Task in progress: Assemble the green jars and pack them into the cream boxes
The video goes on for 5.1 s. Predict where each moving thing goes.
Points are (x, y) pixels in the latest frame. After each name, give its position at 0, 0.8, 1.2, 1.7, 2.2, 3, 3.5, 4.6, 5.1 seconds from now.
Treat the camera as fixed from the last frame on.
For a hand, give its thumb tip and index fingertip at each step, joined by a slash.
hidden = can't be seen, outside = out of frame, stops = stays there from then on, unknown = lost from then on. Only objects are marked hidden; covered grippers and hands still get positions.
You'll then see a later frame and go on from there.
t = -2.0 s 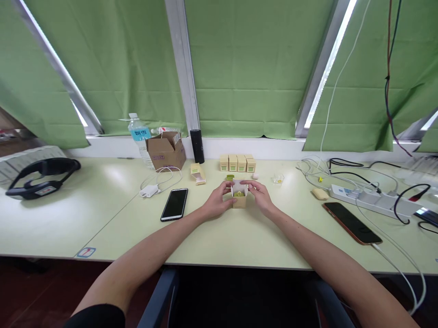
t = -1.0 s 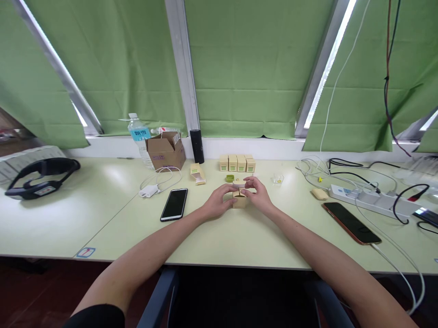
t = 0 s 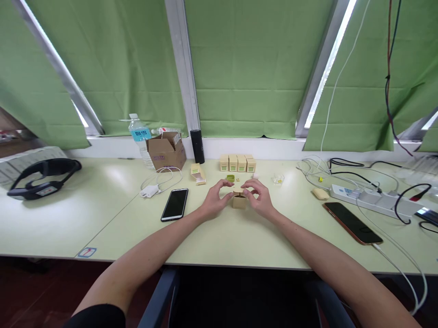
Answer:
cream cardboard box: (240, 200) (239, 199) (239, 199) (239, 199) (240, 198) (244, 188) (245, 188) (261, 165) (259, 163)
left hand: (234, 193)/(233, 187) (234, 195)/(235, 194) (233, 195)/(235, 196) (232, 196)/(236, 197) (227, 196)/(235, 188) (236, 215)/(248, 212) stops
right hand: (244, 190)/(241, 189) (243, 194)/(239, 196) (244, 196)/(239, 198) (245, 191)/(242, 200) (245, 195)/(245, 203) (243, 194)/(245, 181) (245, 195)/(247, 181) (266, 170)/(264, 166) (261, 172)/(258, 166)

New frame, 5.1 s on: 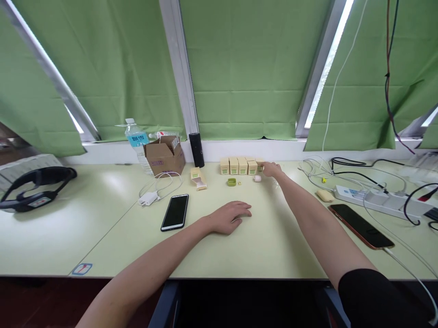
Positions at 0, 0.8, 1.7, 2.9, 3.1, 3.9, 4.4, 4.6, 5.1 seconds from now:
tiny yellow-green insert: (239, 183) (239, 183) hidden (242, 186) (242, 186) (249, 187) (253, 188) (255, 188) (250, 182)
left hand: (239, 221)/(252, 218) (240, 222)/(253, 219) (231, 187)/(229, 180) (230, 191)/(227, 180) (230, 190)/(226, 179) (231, 189)/(230, 178) (231, 188)/(231, 179) (232, 188)/(231, 179) (231, 188)/(234, 181)
right hand: (263, 174)/(259, 168) (264, 184)/(260, 179) (244, 191)/(238, 187) (246, 192)/(241, 186) (248, 190)/(242, 185) (251, 187)/(246, 183) (260, 197)/(257, 195) (255, 189)/(255, 191) (248, 177)/(248, 175)

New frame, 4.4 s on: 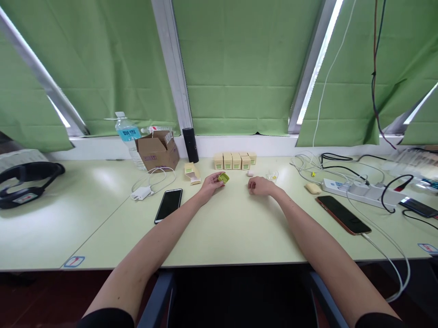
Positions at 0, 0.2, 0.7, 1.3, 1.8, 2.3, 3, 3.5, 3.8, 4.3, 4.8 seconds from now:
small green jar: (224, 178) (224, 178) (225, 180) (228, 183) (230, 185) (231, 186) (230, 183) (231, 182) (229, 183) (232, 179) (232, 179)
tiny yellow-green insert: (246, 182) (247, 183) (241, 175) (232, 179) hidden hidden hidden hidden hidden hidden hidden
left hand: (225, 183)/(225, 174) (225, 183)/(225, 174) (224, 183)/(227, 176) (227, 188)/(230, 177) (229, 190)/(230, 181) (229, 192)/(231, 182) (228, 187)/(229, 181) (228, 185)/(229, 185) (230, 186)/(230, 185) (228, 186)/(224, 173) (230, 186)/(231, 175)
right hand: (253, 191)/(250, 189) (248, 184)/(248, 186) (240, 172)/(240, 170) (234, 182)/(232, 181) (235, 184)/(230, 185) (236, 185)/(232, 189) (237, 184)/(230, 181) (232, 187)/(229, 177) (230, 188)/(226, 179) (234, 184)/(230, 180) (235, 183)/(230, 182)

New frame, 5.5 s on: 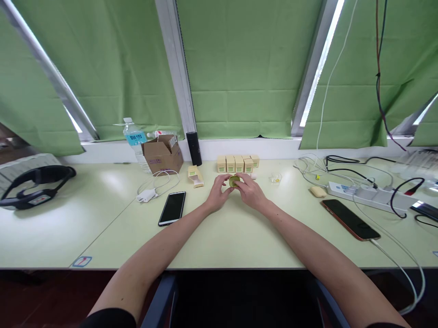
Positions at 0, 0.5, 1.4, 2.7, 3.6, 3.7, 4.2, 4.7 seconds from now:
small white jar lid: (253, 177) (253, 177) (253, 175) (242, 184) (241, 186) (241, 186) (236, 184) (237, 185)
left hand: (232, 188)/(233, 177) (232, 187)/(233, 177) (230, 183)/(224, 178) (232, 190)/(233, 179) (233, 192)/(235, 181) (235, 193)/(236, 181) (237, 188)/(234, 177) (239, 185)/(239, 184)
right hand: (238, 185)/(232, 185) (238, 185)/(232, 186) (254, 180)/(251, 172) (238, 183)/(238, 183) (236, 183)/(237, 186) (236, 184)/(237, 186) (236, 181)/(239, 181) (238, 190)/(234, 182)

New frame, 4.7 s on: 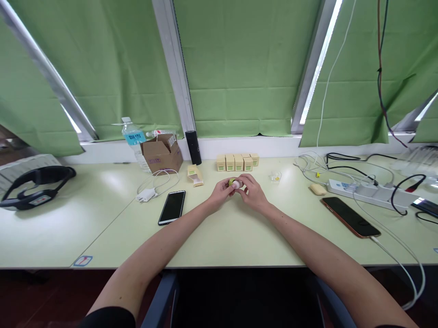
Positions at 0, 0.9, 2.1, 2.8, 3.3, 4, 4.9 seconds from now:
small green jar: (232, 182) (231, 183) (231, 183) (231, 184) (233, 185) (222, 177) (231, 183)
clear plastic jar holder: (276, 176) (276, 176) (276, 176) (276, 176) (276, 176) (276, 174) (237, 193)
left hand: (239, 184)/(239, 182) (238, 183)/(239, 182) (238, 184)/(239, 182) (238, 186)/(237, 188) (234, 185)/(238, 185) (224, 177)/(223, 173) (233, 187)/(232, 176)
right hand: (238, 189)/(234, 181) (238, 189)/(232, 181) (238, 188)/(233, 184) (236, 190)/(230, 182) (237, 189)/(233, 181) (263, 179)/(265, 173) (233, 200)/(237, 189)

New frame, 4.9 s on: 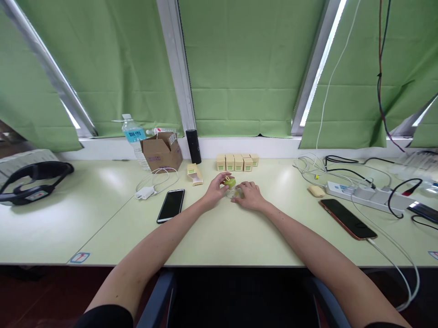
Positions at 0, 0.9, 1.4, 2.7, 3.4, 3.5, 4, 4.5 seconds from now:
cream cardboard box: (194, 172) (194, 172) (194, 172) (187, 171) (237, 171) (238, 173) (237, 176) (236, 180)
left hand: (233, 186)/(231, 175) (230, 193)/(237, 184) (235, 196)/(233, 181) (205, 181)/(202, 183) (236, 189)/(245, 182) (238, 192)/(247, 185) (229, 181)/(230, 171) (232, 182)/(234, 173)
right hand: (232, 200)/(236, 189) (232, 198)/(234, 190) (232, 198)/(234, 186) (236, 193)/(233, 193) (244, 184)/(241, 164) (245, 184)/(239, 166) (244, 185)/(240, 173) (239, 184)/(238, 174)

